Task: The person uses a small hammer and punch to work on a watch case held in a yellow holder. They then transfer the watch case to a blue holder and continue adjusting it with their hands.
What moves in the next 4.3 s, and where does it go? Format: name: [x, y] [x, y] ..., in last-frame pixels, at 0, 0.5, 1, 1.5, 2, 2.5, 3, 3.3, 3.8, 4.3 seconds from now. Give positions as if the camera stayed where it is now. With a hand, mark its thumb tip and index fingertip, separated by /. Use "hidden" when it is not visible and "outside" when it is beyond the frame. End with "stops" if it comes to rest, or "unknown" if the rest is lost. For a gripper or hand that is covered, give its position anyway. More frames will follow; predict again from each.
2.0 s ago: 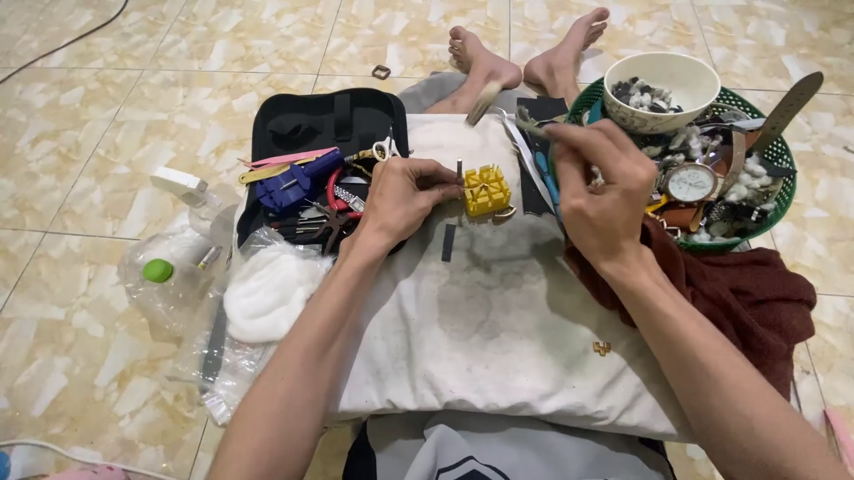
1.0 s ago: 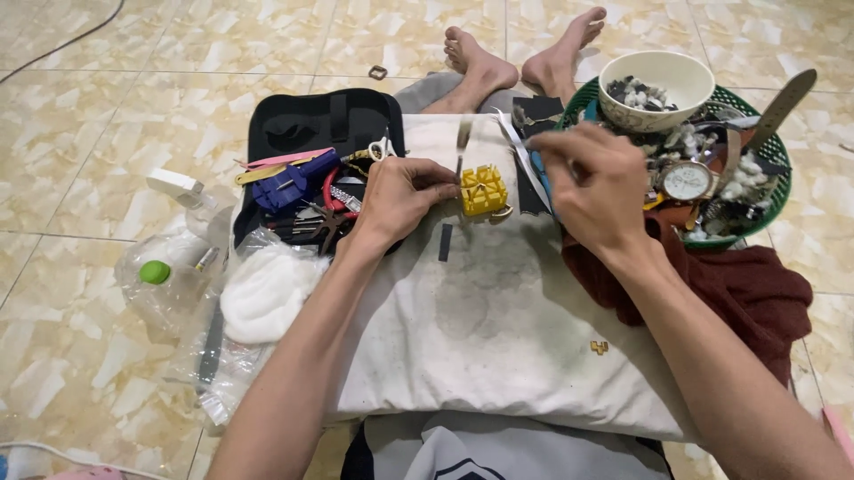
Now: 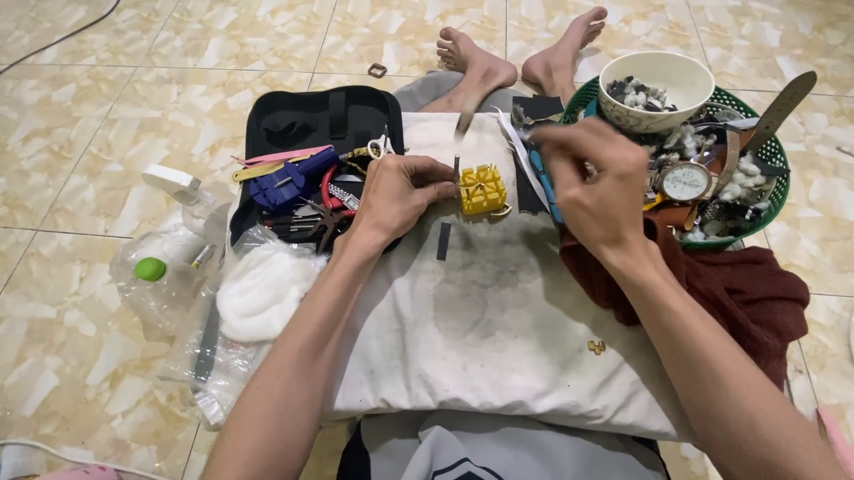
small metal hammer: [488, 128] [484, 148] [491, 121] [500, 111] [491, 124] [481, 143] [498, 119] [483, 141] [489, 134] [489, 134]
right hand: [552, 135]/[527, 132] [539, 139]/[522, 148] [553, 130]/[530, 127] [561, 126]/[538, 120] [550, 133]/[527, 133] [543, 143]/[524, 144] [556, 138]/[535, 129] [532, 182]/[507, 155] [469, 216]/[467, 143] [463, 219]/[466, 164]

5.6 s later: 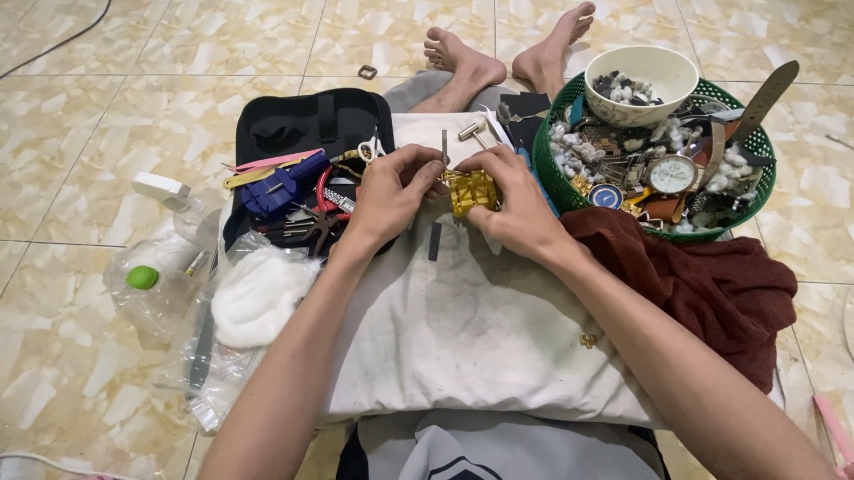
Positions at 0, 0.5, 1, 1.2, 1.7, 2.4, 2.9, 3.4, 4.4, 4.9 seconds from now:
thin metal pin punch: [444, 147] [444, 151] [431, 139] [433, 145] [452, 167] [454, 162] [447, 160] [447, 167] hidden hidden
left hand: [439, 166]/[449, 162] [445, 164]/[449, 163] [431, 149]/[440, 151] [434, 161]/[432, 155] [441, 166]/[442, 159] [440, 165]/[441, 158] [430, 159]/[437, 152] [433, 170]/[441, 163] [438, 180]/[448, 177] [439, 179]/[449, 176]
right hand: [470, 212]/[456, 170] [463, 184]/[456, 181] [461, 190]/[457, 189] [467, 181]/[459, 180] [465, 181]/[458, 182] [471, 170]/[467, 174] [503, 159]/[489, 155] [493, 166]/[473, 157] [471, 161]/[462, 162] [472, 162]/[462, 166]

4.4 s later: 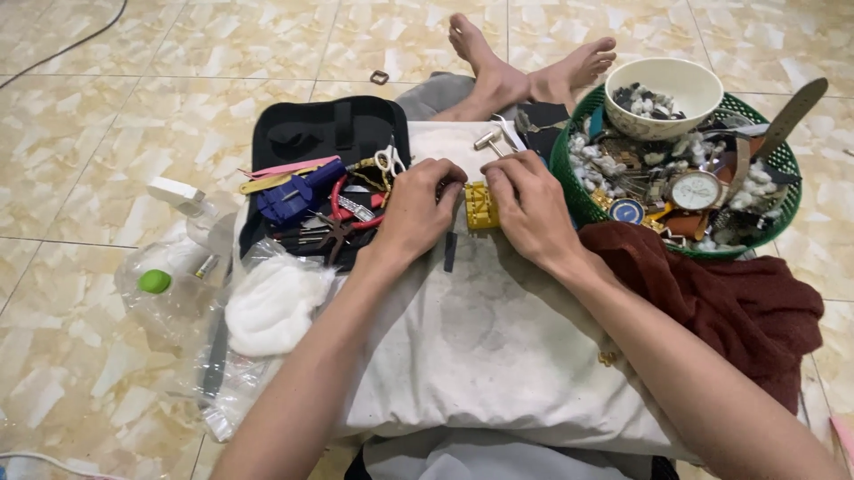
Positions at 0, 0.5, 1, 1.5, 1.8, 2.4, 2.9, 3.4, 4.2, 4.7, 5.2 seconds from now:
left hand: [457, 187]/[467, 184] [457, 186]/[467, 183] [459, 188]/[471, 183] [460, 186]/[468, 184] [459, 189]/[466, 186] [454, 233]/[453, 206] [448, 422]/[461, 409] [436, 391]/[451, 384] [437, 400]/[447, 392] [426, 187]/[436, 180] [460, 175]/[470, 175]
right hand: [492, 169]/[481, 169] [493, 170]/[481, 174] [489, 176]/[481, 180] [480, 183]/[474, 176] [475, 187]/[472, 176] [463, 200]/[463, 175] [464, 204]/[468, 182] [461, 204]/[467, 182] [460, 203]/[463, 184] [485, 177]/[466, 164] [485, 180]/[473, 178]

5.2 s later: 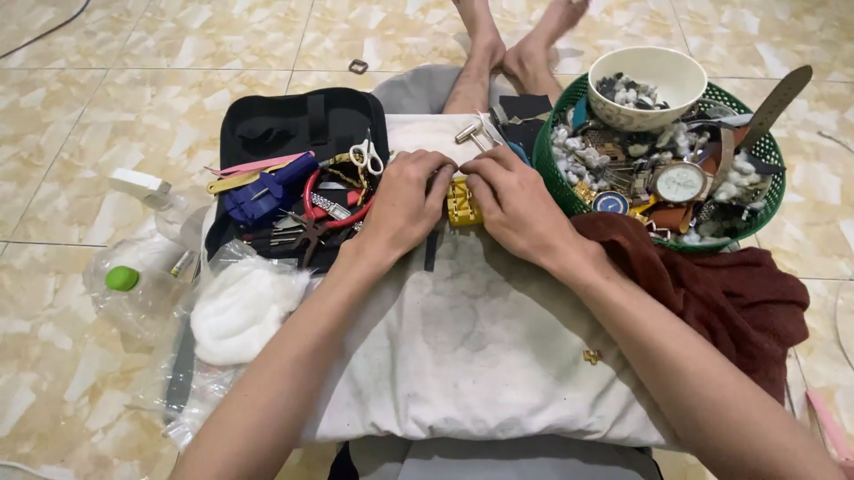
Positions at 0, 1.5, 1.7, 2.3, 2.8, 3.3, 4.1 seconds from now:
yellow slotted holder block: [462, 201] [471, 198] [474, 192] [470, 197] [453, 145] [445, 199] [445, 162]
gold watch band piece with clasp: hidden [427, 192] [427, 187] [427, 170] [425, 162] [422, 153] hidden
left hand: [446, 170]/[456, 169] [433, 201]/[444, 166] [429, 186]/[444, 169] [420, 169]/[439, 162] [426, 178]/[435, 166] [412, 158]/[423, 139] [444, 191]/[450, 130]
right hand: [472, 174]/[459, 172] [473, 217]/[452, 160] [480, 208]/[461, 148] [477, 218]/[459, 161] [458, 163]/[451, 127] [456, 219]/[448, 170] [450, 182]/[450, 142]

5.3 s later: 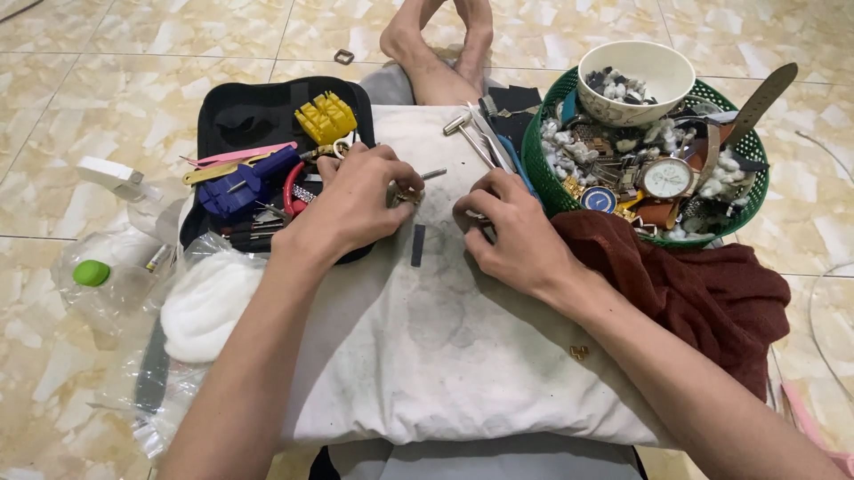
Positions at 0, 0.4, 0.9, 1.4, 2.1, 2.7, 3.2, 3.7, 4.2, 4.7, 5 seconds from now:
blue link remover holder: [243, 187] [243, 187] [243, 187] [217, 201] [396, 201] [433, 205] [444, 225] [432, 212] [439, 208] [437, 209] [449, 188]
gold watch band piece with clasp: [407, 193] [413, 191] [437, 197] hidden hidden [465, 193] [477, 197] [469, 197] stops
small gold watch piece: [476, 217] [460, 217] [476, 188] hidden hidden hidden hidden hidden hidden hidden hidden
left hand: [405, 210]/[414, 196] [418, 203]/[418, 187] [444, 209]/[440, 186] [297, 168]/[274, 137] [399, 167]/[390, 144] [425, 162]/[413, 159] [455, 153]/[446, 156] [452, 145]/[453, 164] [453, 187]/[449, 170] [454, 185]/[453, 172] [459, 222]/[457, 177]
right hand: [474, 224]/[456, 213] [477, 213]/[462, 188] [466, 194]/[462, 169] [437, 214]/[425, 201] [466, 201]/[454, 195] [448, 194]/[439, 180] [444, 198]/[458, 167] [440, 198]/[465, 157] [463, 171]/[471, 161] [464, 176]/[459, 160] [473, 167]/[474, 166]

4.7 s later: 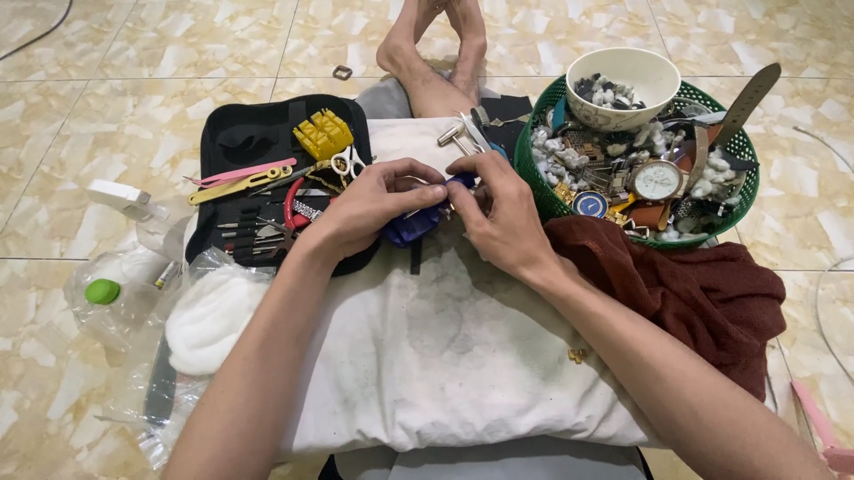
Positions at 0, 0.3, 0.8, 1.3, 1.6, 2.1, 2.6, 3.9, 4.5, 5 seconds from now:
blue link remover holder: [422, 217] [431, 197] [435, 199] [426, 190] [424, 184] [421, 190] [419, 187] [450, 155] [440, 159] [433, 157]
gold watch band piece with clasp: [452, 207] [454, 206] [450, 208] [454, 203] [454, 204] [455, 202] [454, 200] [459, 204] [433, 159] [426, 150]
left hand: [443, 192]/[443, 180] [449, 229]/[447, 185] [438, 227]/[440, 193] [442, 229]/[441, 171] [446, 221]/[439, 166] [442, 223]/[438, 169] [444, 221]/[435, 172] [456, 212]/[452, 199] [422, 163]/[418, 165] [416, 155]/[394, 147]
right hand: [453, 184]/[447, 168] [461, 175]/[463, 174] [450, 187]/[448, 186] [459, 166]/[460, 178] [465, 169]/[458, 170] [468, 158]/[469, 172] [467, 177]/[470, 170] [502, 153]/[492, 148] [486, 162]/[481, 163] [479, 173]/[475, 170]

